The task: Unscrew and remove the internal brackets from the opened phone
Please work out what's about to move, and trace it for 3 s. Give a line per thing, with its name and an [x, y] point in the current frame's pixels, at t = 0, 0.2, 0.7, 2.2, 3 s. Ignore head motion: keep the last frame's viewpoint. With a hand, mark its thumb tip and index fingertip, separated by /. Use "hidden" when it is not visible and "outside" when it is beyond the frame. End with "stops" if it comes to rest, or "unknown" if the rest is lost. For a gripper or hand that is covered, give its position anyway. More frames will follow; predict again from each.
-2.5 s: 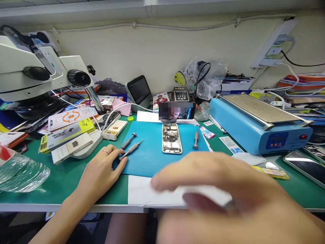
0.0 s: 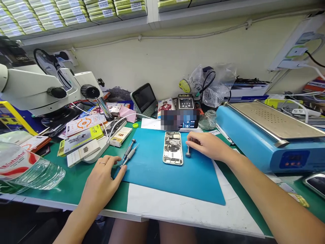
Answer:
light gray fine-tipped screwdriver: [130, 156] [131, 156] [131, 158] [138, 161] [141, 163]
left hand: [125, 165]/[123, 163] [125, 166]/[121, 167] [126, 167]/[125, 167] [131, 170]/[129, 172] [145, 163]/[144, 163]

